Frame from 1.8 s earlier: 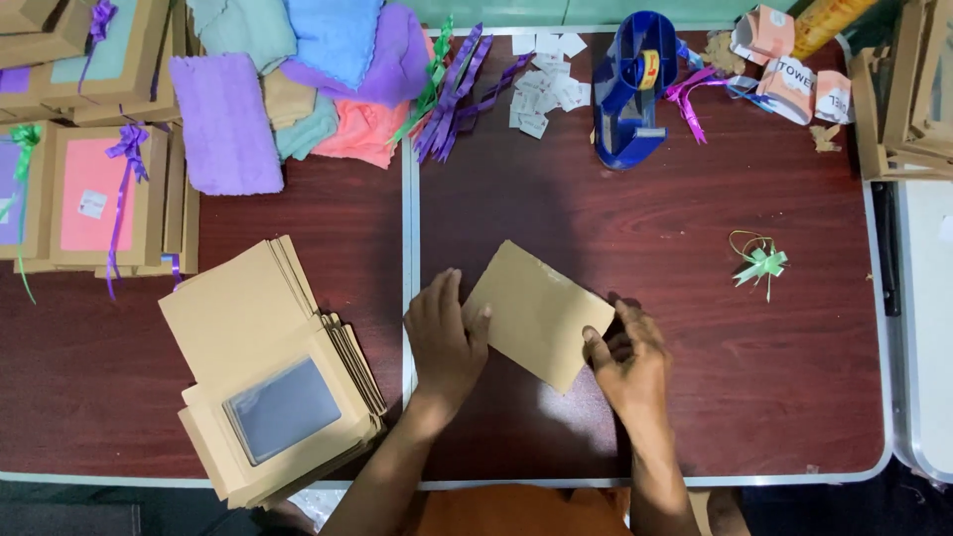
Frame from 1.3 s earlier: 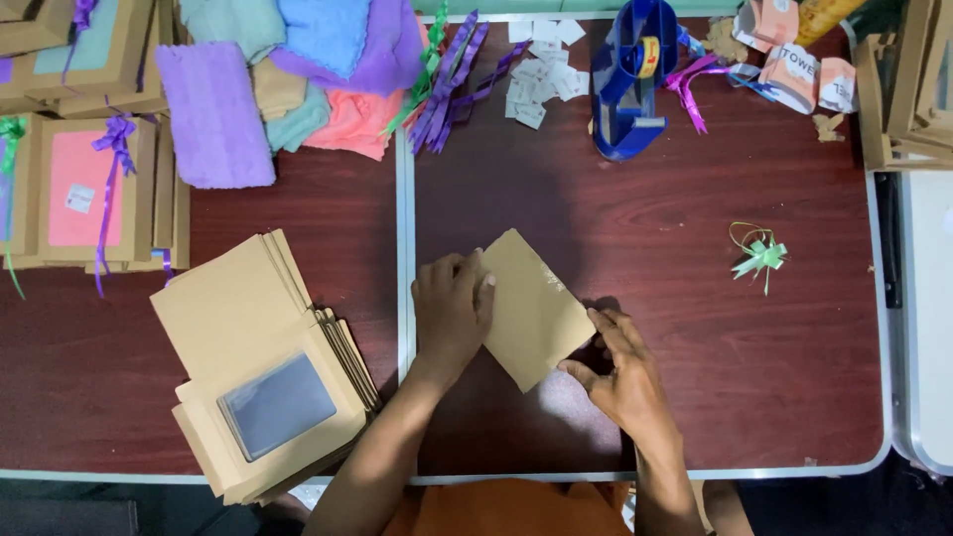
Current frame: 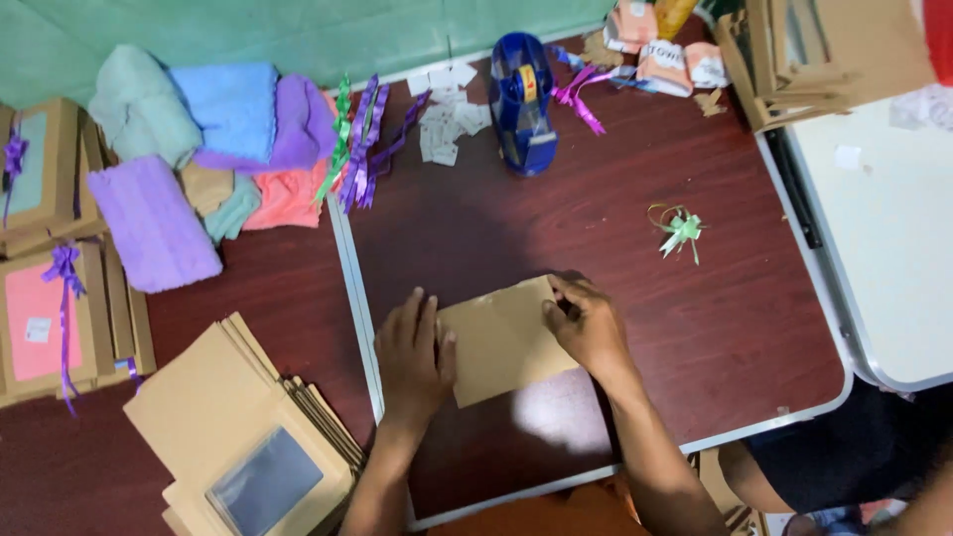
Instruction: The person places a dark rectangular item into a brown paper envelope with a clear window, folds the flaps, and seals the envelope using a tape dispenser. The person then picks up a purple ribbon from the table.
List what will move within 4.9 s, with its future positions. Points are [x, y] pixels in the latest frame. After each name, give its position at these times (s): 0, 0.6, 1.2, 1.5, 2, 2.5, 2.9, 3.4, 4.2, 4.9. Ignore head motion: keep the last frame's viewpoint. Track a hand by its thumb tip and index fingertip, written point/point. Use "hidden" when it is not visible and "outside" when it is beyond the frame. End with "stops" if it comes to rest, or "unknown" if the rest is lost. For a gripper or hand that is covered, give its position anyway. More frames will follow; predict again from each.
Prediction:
brown cardboard envelope box: [503, 341] [512, 330] [510, 328] [510, 324] [511, 327] [516, 327] [509, 327] stops
left hand: [450, 329]/[435, 299] [461, 329]/[438, 308] [438, 316]/[434, 310] [437, 315]/[433, 312] [437, 315]/[434, 313] [449, 307]/[445, 289] [511, 294]/[496, 269] [516, 295]/[497, 269] [509, 279]/[497, 256] [513, 97]/[529, 75]
right hand: [545, 299]/[549, 275] [534, 128]/[535, 122] [454, 306]/[453, 303] [449, 307]/[451, 304] [458, 305]/[457, 301] [560, 133]/[563, 138] [527, 128]/[533, 127] [576, 123]/[574, 126] [564, 86]/[541, 74] [542, 115]/[538, 127]

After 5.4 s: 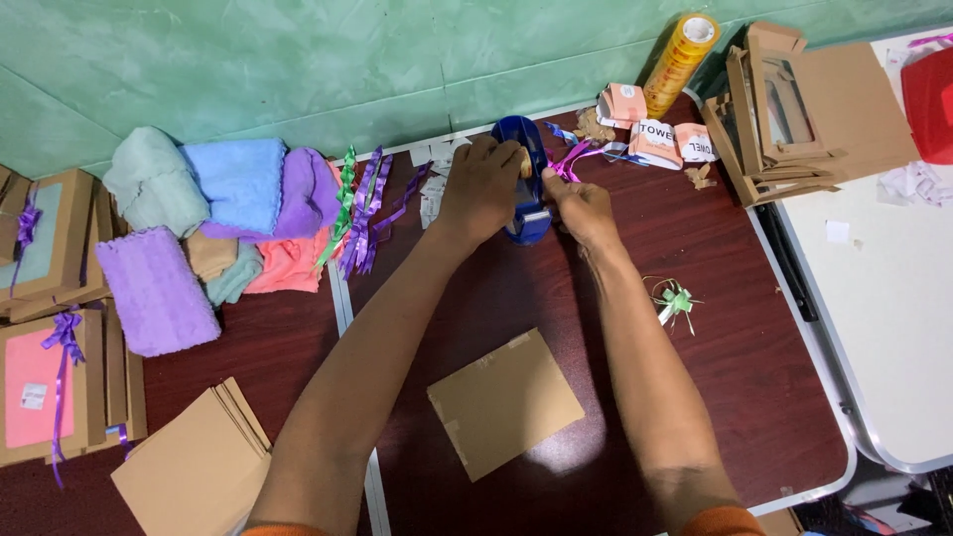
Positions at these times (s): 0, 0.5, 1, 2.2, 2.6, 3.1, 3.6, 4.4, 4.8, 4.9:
brown cardboard envelope box: [505, 404] [505, 404] [505, 404] [505, 404] [505, 404] [506, 401] [508, 405] [507, 415] [495, 430] [495, 430]
left hand: [509, 175]/[523, 153] [517, 164]/[518, 152] [520, 161]/[514, 151] [515, 165]/[520, 131] [512, 163]/[517, 130] [501, 378]/[480, 345] [510, 385]/[497, 349] [452, 399]/[436, 378] [450, 409]/[459, 392] [452, 408]/[458, 394]
right hand: [542, 173]/[541, 200] [547, 187]/[540, 193] [528, 187]/[527, 190] [538, 216]/[536, 218] [538, 226]/[535, 230] [536, 223]/[544, 241] [539, 275]/[544, 276] [549, 428]/[557, 415] [478, 432]/[468, 400] [478, 430]/[468, 400]

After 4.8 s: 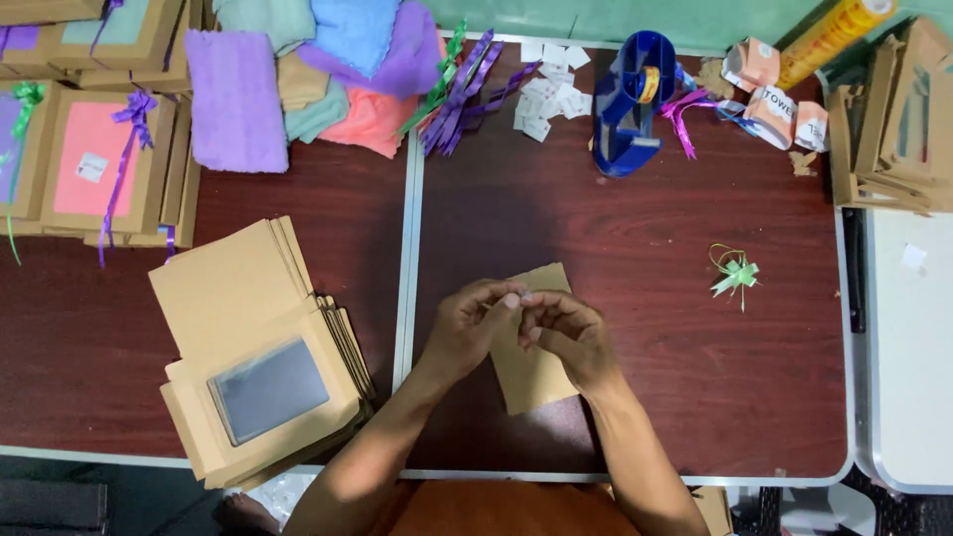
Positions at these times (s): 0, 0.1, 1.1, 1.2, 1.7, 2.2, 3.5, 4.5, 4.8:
left hand: [515, 300]/[522, 290] [517, 300]/[522, 291] [512, 292]/[518, 290] [506, 288]/[505, 273] [515, 318]/[493, 279] [516, 316]/[498, 281] [513, 315]/[515, 278] stops
right hand: [528, 334]/[525, 302] [527, 332]/[524, 302] [529, 296]/[528, 299] [535, 291]/[534, 295] [523, 279]/[522, 275] [526, 279]/[521, 275] [537, 280]/[539, 277] [530, 280]/[536, 278] [540, 280]/[535, 252]

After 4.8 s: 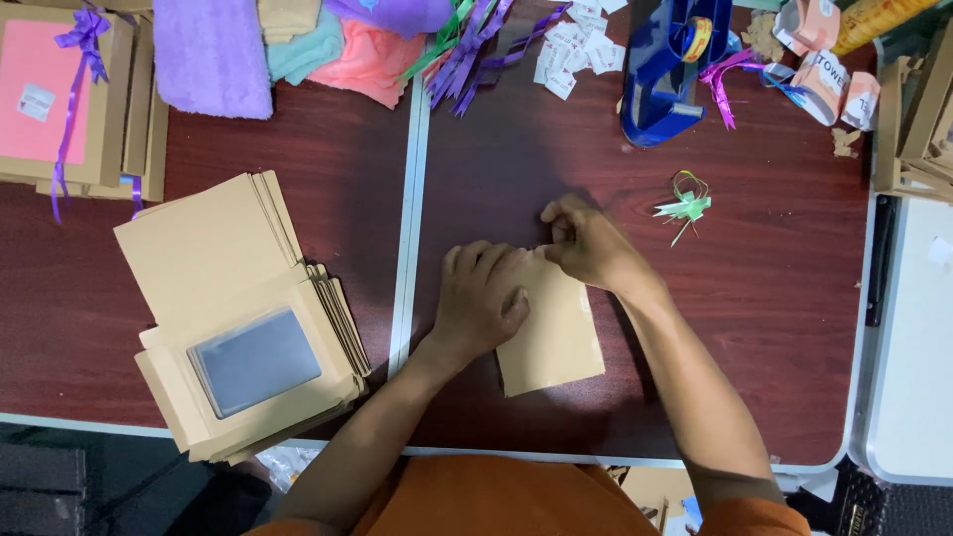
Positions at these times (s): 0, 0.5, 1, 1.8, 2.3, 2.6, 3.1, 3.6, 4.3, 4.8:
left hand: [522, 292]/[522, 251] [516, 281]/[513, 250] [512, 273]/[508, 260] [513, 331]/[496, 286] [512, 336]/[496, 287] [487, 310]/[471, 268] [479, 271]/[473, 267] [479, 272]/[474, 268] [478, 271]/[478, 264] [485, 267]/[478, 265]
right hand: [550, 254]/[547, 224] [543, 258]/[533, 247] [546, 253]/[534, 243] [628, 200]/[622, 205] [694, 101]/[693, 94] [618, 172]/[609, 176] [497, 260]/[492, 255] [495, 267]/[494, 258] [506, 262]/[506, 255] [498, 268]/[496, 265]

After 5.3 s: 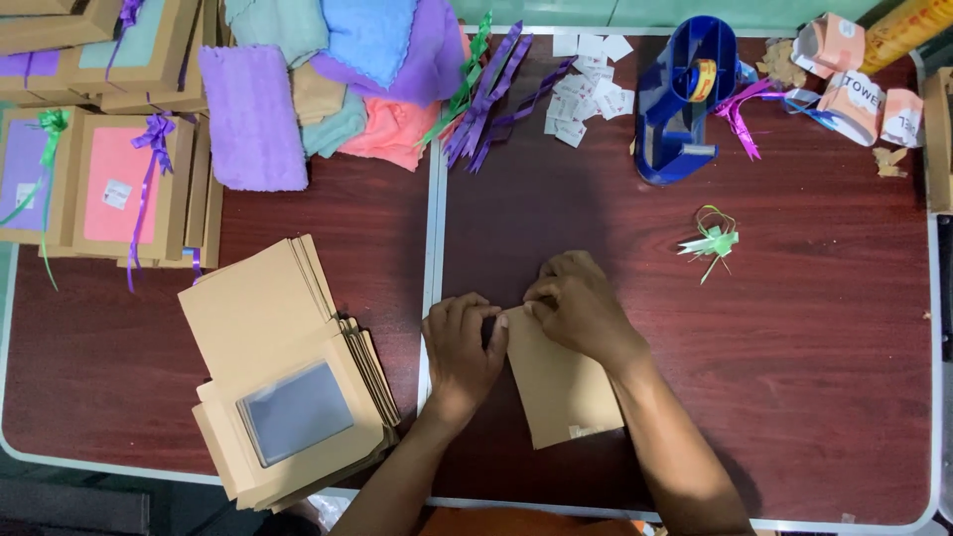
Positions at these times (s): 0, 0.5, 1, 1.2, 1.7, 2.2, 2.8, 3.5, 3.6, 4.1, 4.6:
left hand: [501, 315]/[495, 314] [502, 316]/[496, 315] [528, 313]/[520, 289] [533, 312]/[528, 298] [532, 310]/[529, 293] [544, 305]/[541, 300] [544, 304]/[541, 301] stops
right hand: [532, 306]/[530, 306] [524, 308]/[522, 306] [701, 203]/[693, 209] [718, 135]/[709, 147] [664, 220]/[665, 223] [566, 298]/[569, 287] [577, 301]/[570, 290] [578, 302]/[573, 291] [578, 302]/[572, 289] stops

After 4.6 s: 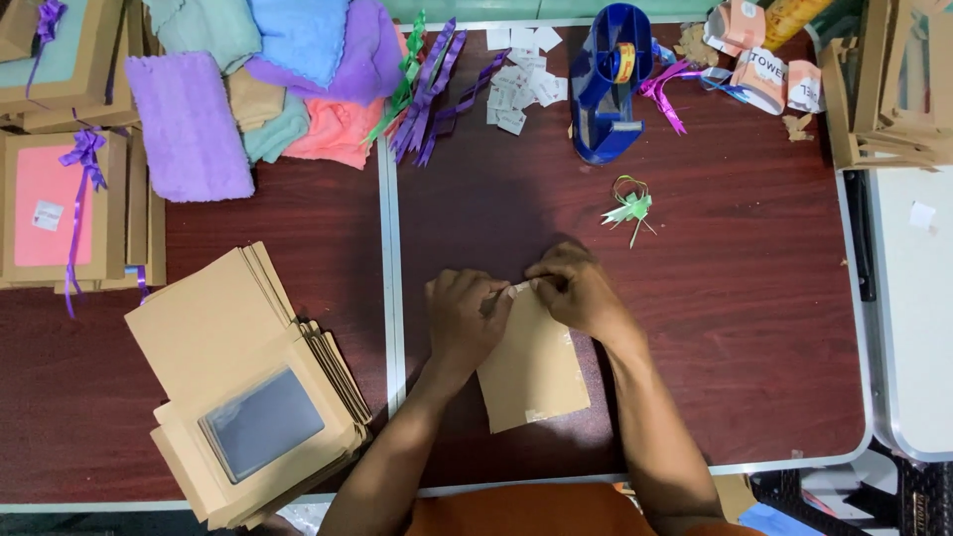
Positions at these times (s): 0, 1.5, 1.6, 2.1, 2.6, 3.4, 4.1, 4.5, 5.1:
small light green ribbon bow: [633, 207] [633, 207] [633, 207] [650, 53] [664, 31] stops
left hand: [506, 289]/[506, 286] [506, 289]/[504, 287] [507, 291]/[504, 288] [508, 293]/[502, 295] [507, 290]/[502, 290] [465, 308]/[457, 290] [463, 301]/[461, 301] [445, 324]/[446, 291] [487, 336]/[467, 297]
right hand: [535, 284]/[524, 269] [537, 188]/[536, 176] [539, 187]/[537, 175] [666, 72]/[680, 55] [660, 134]/[656, 137] [522, 290]/[514, 278] [486, 302]/[480, 294] [598, 315]/[622, 316] [589, 339]/[596, 326]

